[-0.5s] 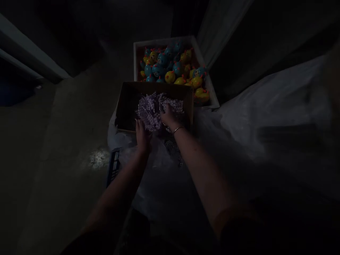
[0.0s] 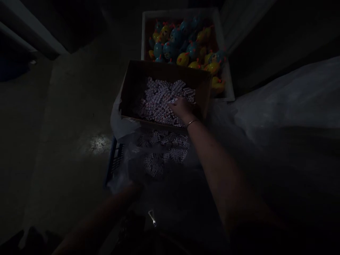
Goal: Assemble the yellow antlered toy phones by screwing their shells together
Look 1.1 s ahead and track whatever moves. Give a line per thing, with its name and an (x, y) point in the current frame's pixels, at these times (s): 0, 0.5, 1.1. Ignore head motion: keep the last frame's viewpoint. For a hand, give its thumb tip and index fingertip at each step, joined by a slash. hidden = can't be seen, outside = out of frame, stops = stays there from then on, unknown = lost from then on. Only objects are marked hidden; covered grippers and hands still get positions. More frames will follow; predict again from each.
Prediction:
large translucent plastic bag: (162, 169) (153, 171) (163, 165)
right hand: (168, 103)/(170, 107) (168, 116)/(166, 117) (173, 103)/(168, 99)

